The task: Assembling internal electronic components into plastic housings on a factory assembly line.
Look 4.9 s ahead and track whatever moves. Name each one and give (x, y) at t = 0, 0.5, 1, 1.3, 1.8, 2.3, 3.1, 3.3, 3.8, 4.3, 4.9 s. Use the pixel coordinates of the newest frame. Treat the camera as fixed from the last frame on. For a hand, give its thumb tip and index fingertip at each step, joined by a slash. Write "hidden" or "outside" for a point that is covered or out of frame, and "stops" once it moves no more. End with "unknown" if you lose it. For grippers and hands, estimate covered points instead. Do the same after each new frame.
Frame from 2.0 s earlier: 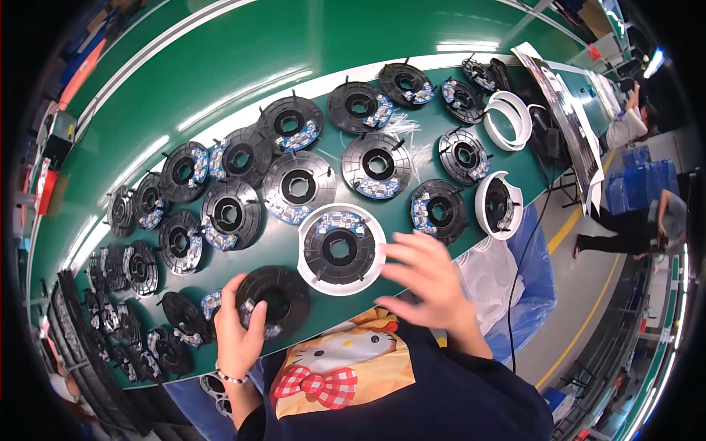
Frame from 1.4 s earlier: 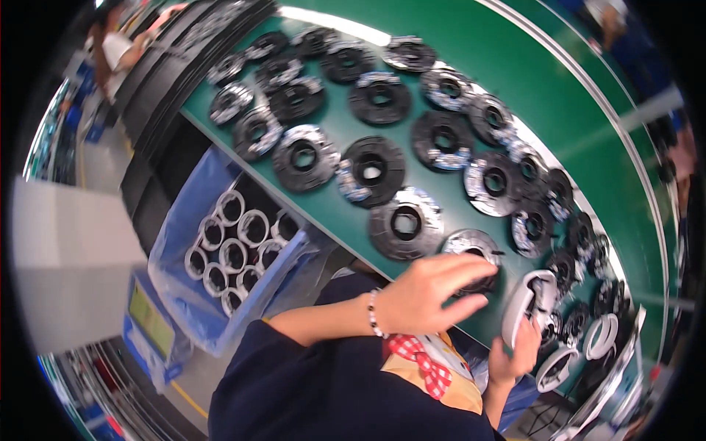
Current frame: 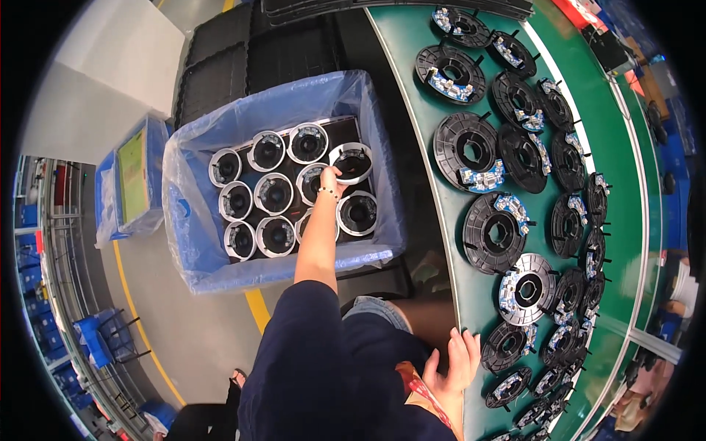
white ring housing with black disc inside: (352, 163) (335, 176) (347, 176) stops
left hand: (337, 170)/(345, 163) (323, 183)/(325, 176) (342, 175)/(339, 172) (339, 176)/(326, 175) (335, 176)/(317, 176) (300, 194)/(271, 181) (302, 186)/(278, 165) (307, 164)/(279, 142) unknown
right hand: (439, 352)/(452, 338) (440, 352)/(449, 340) (440, 352)/(447, 339) (441, 354)/(446, 340) (439, 353)/(441, 342) (442, 353)/(440, 345) (434, 346)/(438, 338) (433, 350)/(438, 343) outside outside outside

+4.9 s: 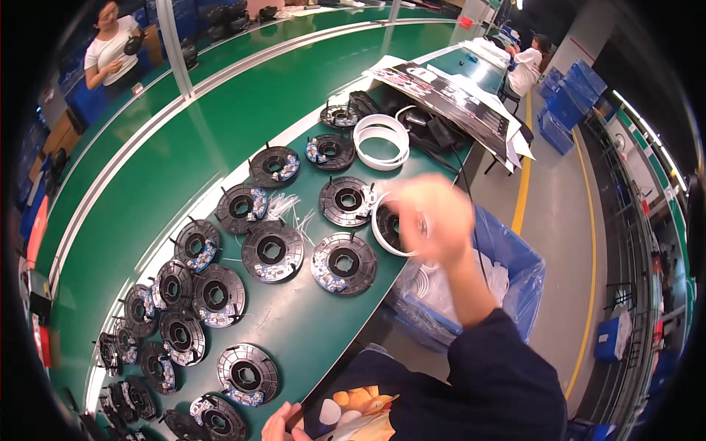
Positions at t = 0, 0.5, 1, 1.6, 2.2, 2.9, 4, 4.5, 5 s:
black disc with blue circuit board: (248, 375) (248, 375) (248, 375) (259, 369) (207, 408) (228, 388) (255, 409) (257, 391) (266, 345)
white plastic ring housing: (382, 138) (387, 139) (395, 131) (302, 353) (294, 341) (230, 386) (258, 410) (260, 390) (267, 344)
left hand: (298, 426)/(283, 409) (271, 425)/(253, 411) (237, 406)/(222, 392) (254, 369)/(225, 355) (207, 421)/(193, 417) (261, 404)/(226, 386) (219, 433)/(236, 376) (244, 413)/(235, 362) (242, 355)/(225, 338)
right hand: (393, 211)/(388, 206) (414, 151)/(406, 153) (414, 139)/(416, 136) (337, 386)/(328, 382) (321, 376)/(271, 339) (266, 429)/(207, 336) (296, 437)/(219, 386) (282, 421)/(238, 358) (292, 373)/(264, 344)

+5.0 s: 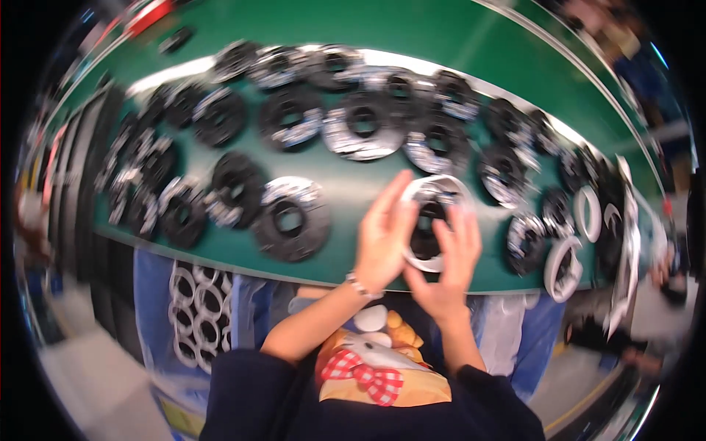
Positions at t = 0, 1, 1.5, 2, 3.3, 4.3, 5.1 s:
white plastic ring housing: (587, 214) (587, 214) (587, 214) (587, 214) (362, 266) (490, 222) (475, 239)
black disc with blue circuit board: (175, 41) (175, 41) (175, 41) (175, 41) (175, 41) (278, 13) (321, 1)
left hand: (412, 206)/(405, 174) (222, 276)/(219, 277) (213, 254)/(206, 248) (150, 259)/(118, 260) (384, 319)/(336, 200) (269, 8)/outside outside
right hand: (407, 263)/(440, 221) (317, 291)/(309, 283) (310, 303)/(302, 292) (584, 293)/(595, 288) (452, 330)/(453, 309) (491, 237)/(552, 155) (491, 307)/(560, 170)

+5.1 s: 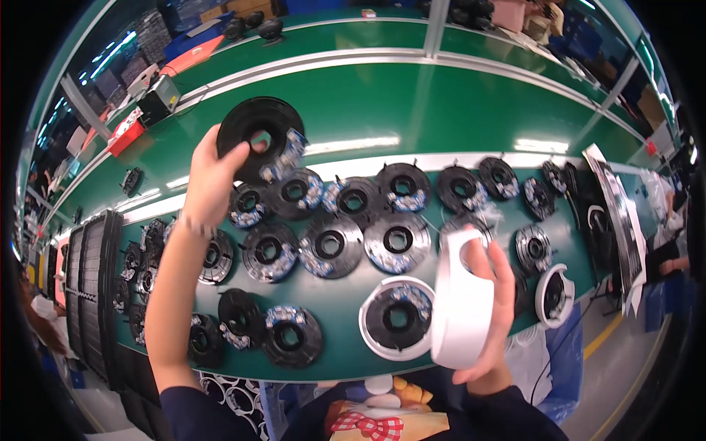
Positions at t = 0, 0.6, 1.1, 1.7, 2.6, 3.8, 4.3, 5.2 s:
white plastic ring housing: (462, 298) (357, 336) (363, 328) (395, 299) (359, 333) (354, 341) (352, 338) (330, 379)
black disc with blue circuit board: (260, 140) (357, 373) (359, 365) (329, 393) (343, 358) (347, 362) (335, 365) (305, 405)
left hand: (251, 145)/(250, 124) (297, 409)/(351, 322) (270, 374)/(342, 338) (314, 337)/(349, 301) (275, 339)/(325, 315) (308, 392)/(335, 313) (302, 395)/(312, 313) (263, 388)/(296, 365)
right hand: (448, 381)/(498, 240) (363, 423)/(393, 338) (363, 409)/(384, 320) (350, 401)/(371, 332) (361, 412)/(360, 323) (349, 402)/(363, 329) (330, 404)/(365, 334) (330, 429)/(307, 418)

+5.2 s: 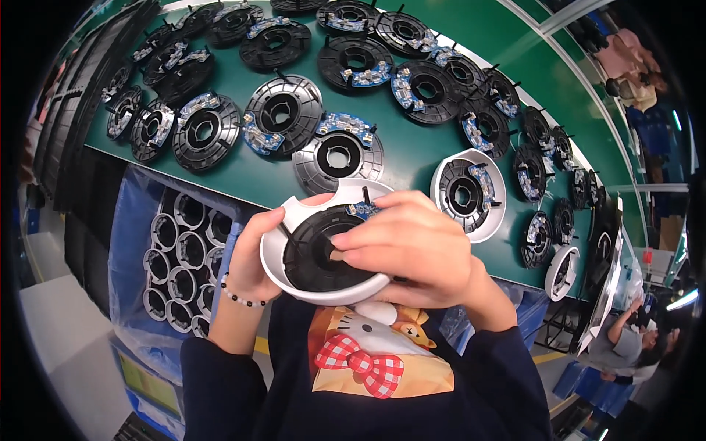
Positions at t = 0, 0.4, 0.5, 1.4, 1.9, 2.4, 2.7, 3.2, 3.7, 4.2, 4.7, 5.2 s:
white plastic ring housing: (329, 245) (344, 260) (365, 278) (413, 224) (372, 195) (264, 281) (139, 233) (155, 199) (173, 199) (175, 194) (172, 200) (176, 204)
black disc with blue circuit board: (331, 249) (342, 252) (348, 252) (408, 256) (364, 233) (173, 231) (145, 230) (162, 194) (178, 195) (181, 191) (178, 198) (176, 204)
left hand: (281, 204)/(332, 195) (266, 217)/(341, 232) (291, 247)/(339, 251) (402, 260)/(376, 188) (290, 234)/(293, 149) (254, 307)/(247, 274) (146, 236)/(139, 236) (157, 196)/(155, 199) (177, 196)/(174, 198) (183, 192)/(177, 195) (179, 203)/(175, 205) (197, 209)/(183, 202)
right hand: (366, 293)/(354, 260) (367, 313)/(380, 250) (392, 320)/(395, 253) (432, 254)/(441, 199) (414, 253)/(425, 191) (330, 287)/(316, 246) (328, 245)/(315, 230) (339, 235)/(331, 229) (342, 242)/(334, 235) (343, 243)/(339, 237) (345, 242)/(339, 233) (335, 251)/(327, 244)

